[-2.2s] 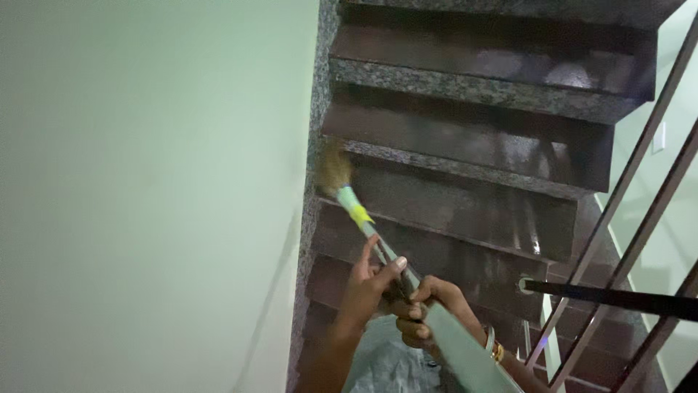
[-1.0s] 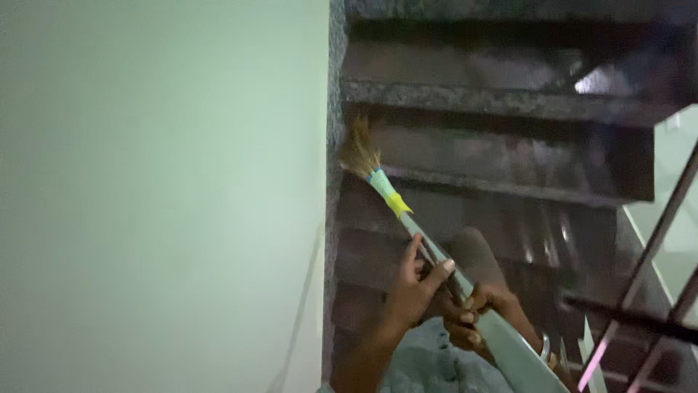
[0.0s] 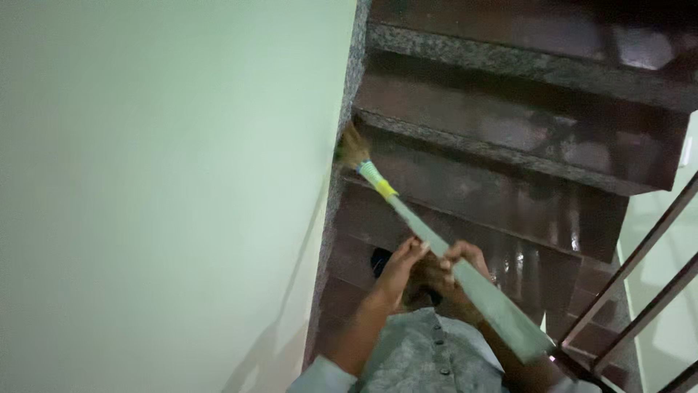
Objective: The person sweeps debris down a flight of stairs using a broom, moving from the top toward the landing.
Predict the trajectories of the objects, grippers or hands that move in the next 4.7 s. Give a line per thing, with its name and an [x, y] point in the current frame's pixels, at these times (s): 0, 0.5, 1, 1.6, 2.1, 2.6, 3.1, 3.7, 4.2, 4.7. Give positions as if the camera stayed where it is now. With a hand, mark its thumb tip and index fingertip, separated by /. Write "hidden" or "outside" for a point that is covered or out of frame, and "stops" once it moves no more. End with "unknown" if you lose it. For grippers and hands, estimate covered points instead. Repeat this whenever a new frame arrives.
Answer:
long-handled grass broom with yellow tape: [419, 227] [407, 222] [423, 224] [397, 218] [465, 251] [432, 239] [668, 321] [541, 272] [583, 307] [501, 275]
left hand: [423, 243]/[424, 238] [402, 229]/[409, 227] [438, 235]/[439, 246] [415, 224]/[416, 233] [466, 260]/[461, 275] [440, 252]/[441, 260] [644, 322]/[626, 330] [535, 284]/[533, 294] [584, 315]/[566, 315] [486, 283]/[488, 292]
right hand: [455, 256]/[452, 263] [443, 256]/[407, 248] [459, 251]/[424, 244] [420, 242]/[413, 246] [456, 279]/[448, 287] [453, 283]/[446, 286] [658, 350]/[650, 338] [527, 311]/[524, 317] [592, 347]/[582, 339] [475, 308]/[473, 318]

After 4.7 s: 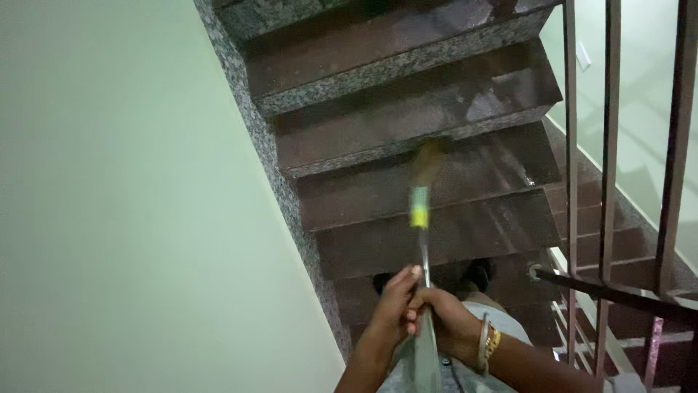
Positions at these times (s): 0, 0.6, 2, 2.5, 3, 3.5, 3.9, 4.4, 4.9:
long-handled grass broom with yellow tape: [422, 254] [447, 244] [360, 277] [366, 269] [402, 266] [361, 279] [473, 252] [536, 254] [419, 280]
left hand: [416, 268]/[425, 274] [467, 258]/[463, 274] [359, 284]/[366, 302] [382, 269]/[388, 277] [415, 270]/[420, 285] [388, 284]/[385, 281] [490, 261]/[485, 272] [527, 265]/[523, 280] [414, 302]/[415, 312]
right hand: [413, 296]/[413, 306] [458, 275]/[467, 287] [352, 306]/[349, 316] [393, 285]/[390, 294] [410, 291]/[404, 302] [407, 311]/[418, 324] [488, 281]/[480, 288] [513, 272]/[506, 276] [397, 338]/[393, 342]

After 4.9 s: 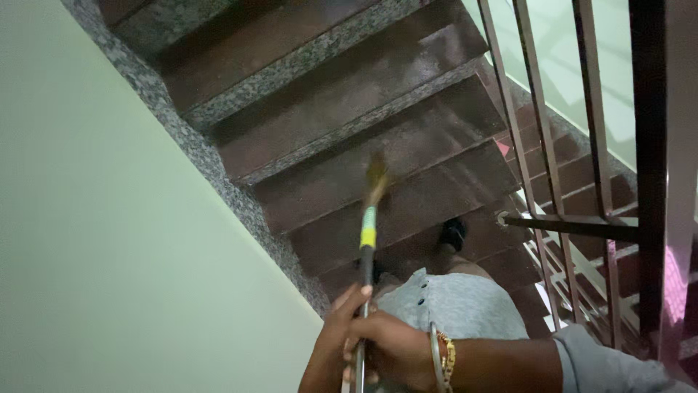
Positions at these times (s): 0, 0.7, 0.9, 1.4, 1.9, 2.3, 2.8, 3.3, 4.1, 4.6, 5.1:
long-handled grass broom with yellow tape: [366, 270] [426, 228] [493, 203] [429, 235] [382, 244] [351, 207] [259, 163] [239, 155] [234, 153] [348, 77] [439, 53]
left hand: [367, 291]/[372, 300] [439, 235]/[440, 247] [493, 211]/[485, 228] [410, 230]/[419, 253] [369, 244]/[392, 249] [365, 201]/[375, 211] [277, 158]/[299, 170] [258, 139]/[276, 154] [260, 140]/[276, 147] [375, 70]/[379, 94] [436, 81]/[439, 98]
right hand: [349, 335]/[347, 340] [436, 258]/[430, 262] [472, 232]/[469, 235] [444, 259]/[433, 265] [478, 273]/[436, 285] [429, 242]/[400, 248] [291, 168]/[297, 183] [273, 161]/[278, 163] [271, 148]/[279, 151] [381, 90]/[379, 98] [426, 85]/[423, 97]

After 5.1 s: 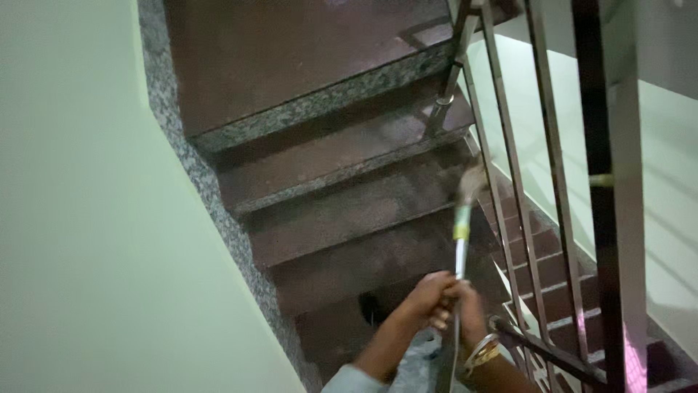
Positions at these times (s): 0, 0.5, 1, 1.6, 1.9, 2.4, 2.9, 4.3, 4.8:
long-handled grass broom with yellow tape: [460, 260] [432, 263] [502, 260] [433, 259] [474, 265] [456, 260] [343, 292] [399, 272] [395, 284]
left hand: [457, 277]/[458, 288] [442, 276]/[441, 285] [502, 280]/[498, 289] [459, 271]/[449, 280] [498, 279]/[486, 289] [463, 280]/[457, 283] [363, 293]/[364, 294] [419, 285]/[416, 288] [406, 301]/[397, 294]
right hand: [451, 284]/[448, 291] [438, 289]/[444, 300] [492, 291]/[489, 299] [449, 288]/[454, 299] [489, 294]/[488, 299] [447, 300]/[448, 303] [375, 312]/[385, 313] [421, 302]/[424, 301] [403, 323]/[410, 330]

